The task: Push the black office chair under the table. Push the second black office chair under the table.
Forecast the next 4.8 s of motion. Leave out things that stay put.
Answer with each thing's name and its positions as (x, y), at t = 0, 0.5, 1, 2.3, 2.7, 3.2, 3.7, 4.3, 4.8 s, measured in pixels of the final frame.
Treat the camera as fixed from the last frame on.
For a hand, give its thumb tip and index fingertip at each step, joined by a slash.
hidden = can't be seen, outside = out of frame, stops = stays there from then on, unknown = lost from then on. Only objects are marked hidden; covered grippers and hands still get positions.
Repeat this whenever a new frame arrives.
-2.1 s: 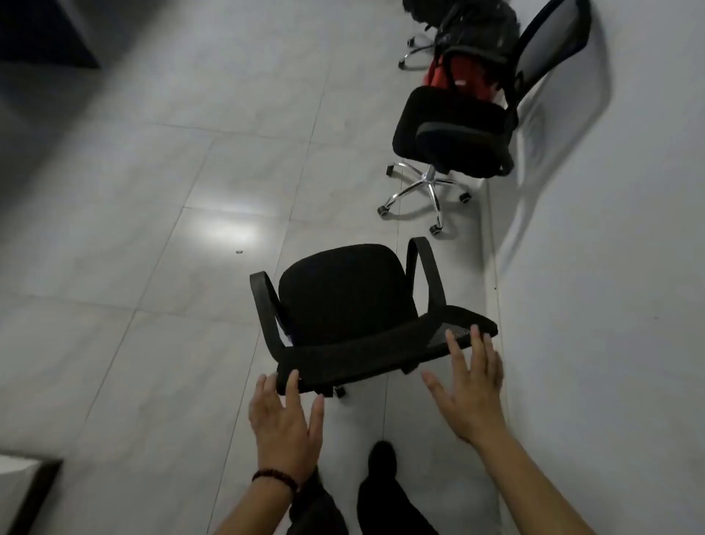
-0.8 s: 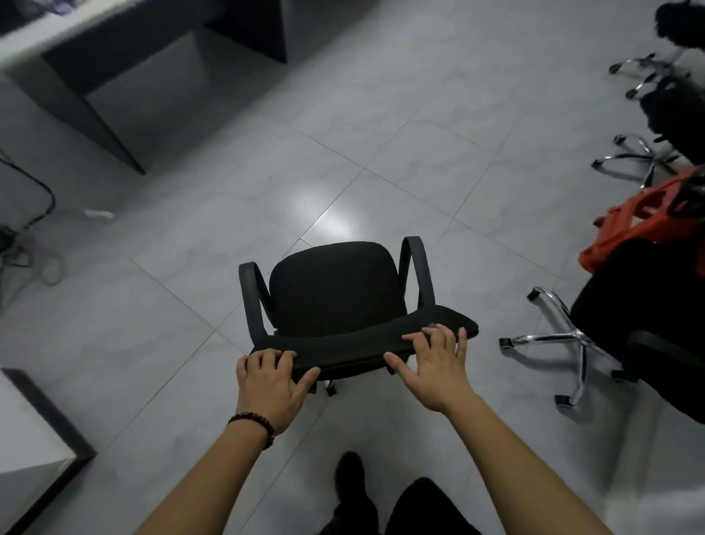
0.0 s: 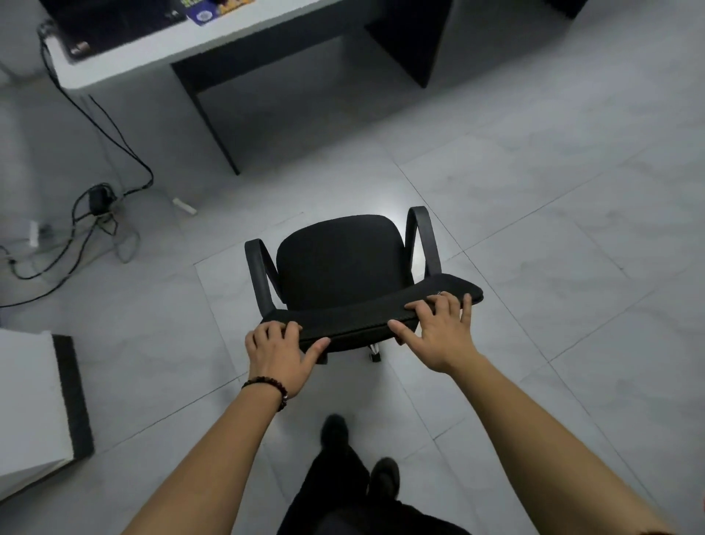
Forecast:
black office chair: (347, 278) (321, 165) (315, 115) (285, 123) (285, 125) (292, 125) stops
left hand: (320, 338)/(295, 332) (304, 156)/(283, 169) (302, 70)/(284, 91) (252, 46)/(235, 68) (250, 46)/(235, 61) (234, 45)/(220, 45) (349, 0)/outside (616, 299)/(642, 282) outside
right hand: (396, 319)/(408, 304) (359, 140)/(372, 144) (347, 56)/(356, 65) (294, 30)/(307, 40) (297, 29)/(307, 33) (338, 21)/(355, 13) (450, 58)/(489, 55) outside outside

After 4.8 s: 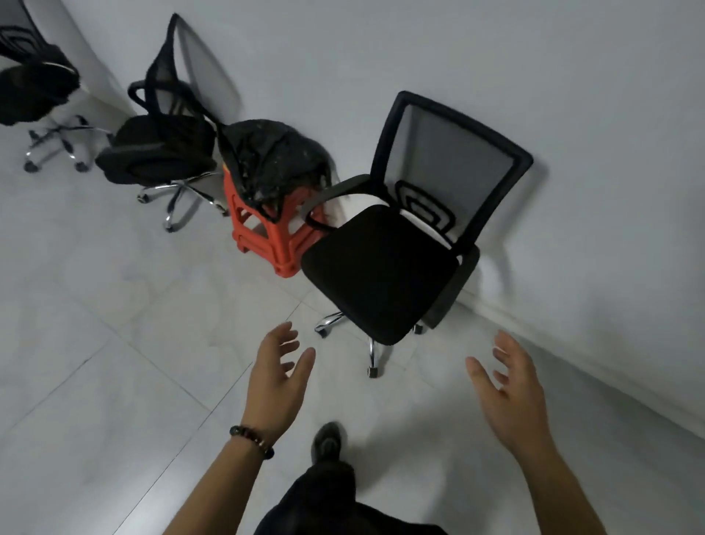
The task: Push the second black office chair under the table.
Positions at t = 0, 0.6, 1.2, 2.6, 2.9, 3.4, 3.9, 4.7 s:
black office chair: (397, 259) (397, 259) (396, 250) (371, 302) (334, 309) (268, 317) (197, 322) outside
left hand: (310, 349)/(293, 323) (433, 206)/(415, 193) (482, 166)/(462, 169) (475, 224)/(476, 251) (425, 227)/(423, 258) (350, 246)/(341, 273) (242, 247)/(238, 277) outside
right hand: (471, 359)/(498, 330) (518, 151)/(524, 143) (468, 121)/(454, 120) (453, 191)/(433, 199) (397, 192)/(379, 200) (331, 209)/(309, 215) (223, 215)/(211, 220) outside

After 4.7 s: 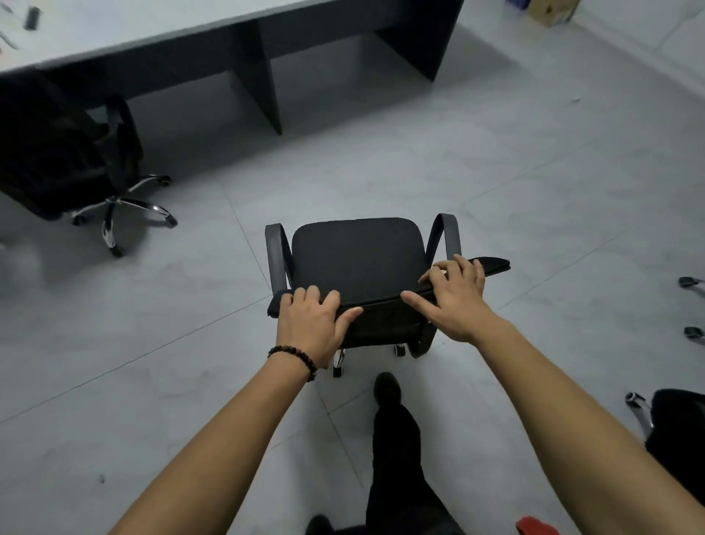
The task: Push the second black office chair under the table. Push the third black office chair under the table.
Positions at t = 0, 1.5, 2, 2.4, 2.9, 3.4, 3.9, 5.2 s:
black office chair: (361, 276) (223, 134) (220, 127) (220, 124) (210, 127) stops
left hand: (355, 307)/(331, 305) (168, 27)/(159, 45) (155, 11)/(148, 28) (147, 10)/(140, 27) outside (212, 30)/(218, 21) (340, 186)/(362, 166) outside
right hand: (408, 290)/(423, 283) (202, 14)/(215, 27) outside/(211, 8) outside/(203, 7) outside (278, 62)/(310, 68) (355, 301)/(400, 331) outside

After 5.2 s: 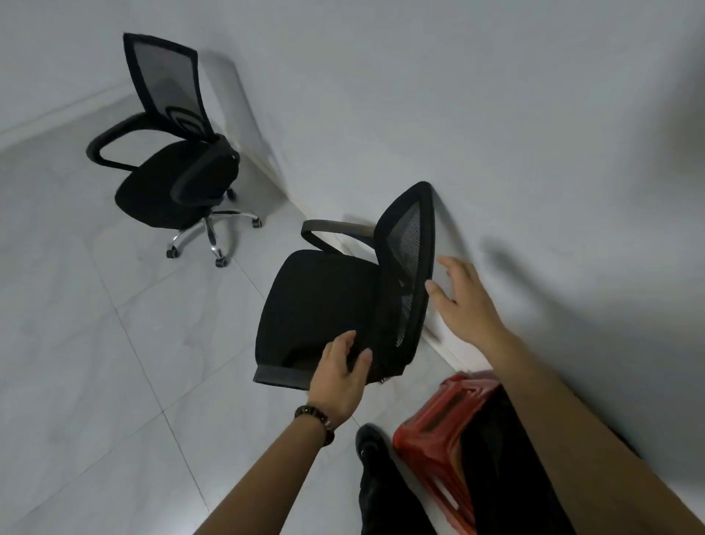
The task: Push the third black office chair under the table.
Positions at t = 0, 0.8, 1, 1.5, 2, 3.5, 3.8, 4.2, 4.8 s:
black office chair: (336, 309) (305, 291) (295, 286) (210, 364) (110, 516) outside outside outside outside
left hand: (366, 349)/(354, 331) (262, 333)/(276, 313) (227, 341)/(242, 323) (129, 477)/(149, 435) outside outside unknown
right hand: (429, 281)/(438, 255) (314, 281)/(325, 258) (279, 296)/(293, 289) (164, 386)/(186, 371) outside/(8, 460) outside unknown

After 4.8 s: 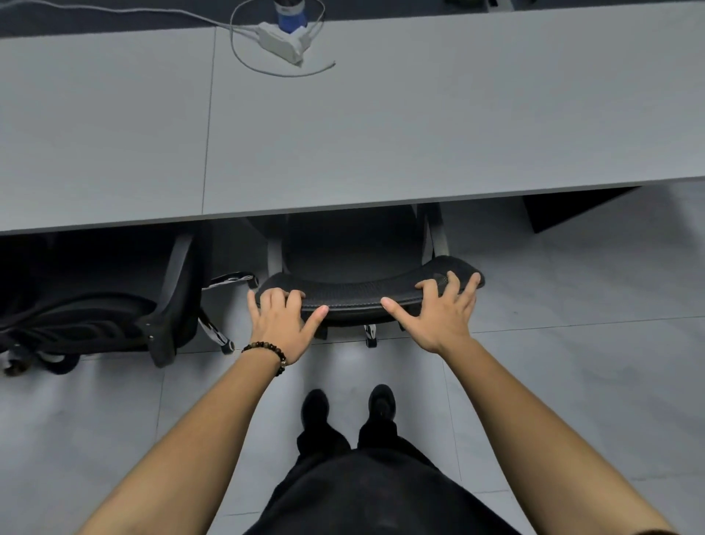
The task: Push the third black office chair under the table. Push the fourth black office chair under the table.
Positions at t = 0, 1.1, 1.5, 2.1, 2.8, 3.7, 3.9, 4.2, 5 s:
left hand: (321, 307)/(300, 300) (264, 327)/(252, 300) (333, 400)/(334, 366) outside unknown
right hand: (389, 299)/(420, 288) (419, 313)/(437, 292) (477, 502)/(510, 477) outside unknown

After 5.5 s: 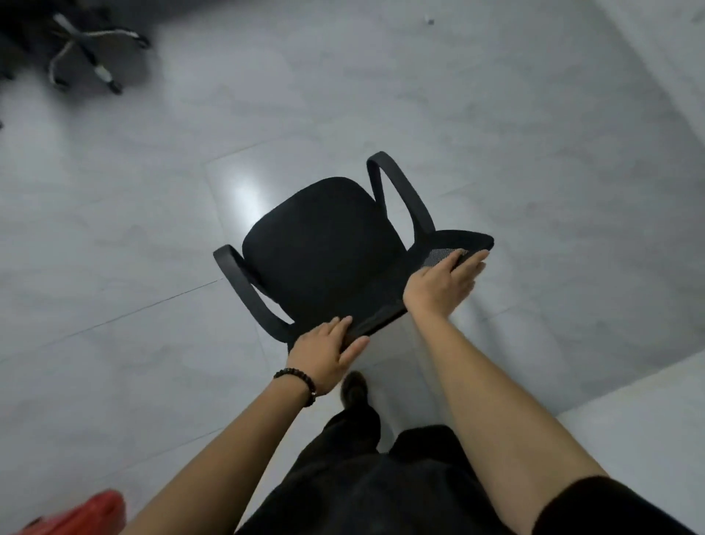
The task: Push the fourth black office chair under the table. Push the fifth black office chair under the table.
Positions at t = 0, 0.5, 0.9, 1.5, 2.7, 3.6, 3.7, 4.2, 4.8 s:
black office chair: (336, 265) (260, 189) (204, 116) (156, 23) outside outside outside outside outside
left hand: (362, 336)/(350, 315) (214, 211)/(206, 212) (131, 97)/(125, 107) outside outside outside outside outside outside
right hand: (432, 270)/(461, 254) (277, 173)/(303, 171) (185, 58)/(217, 71) outside outside outside outside outside outside

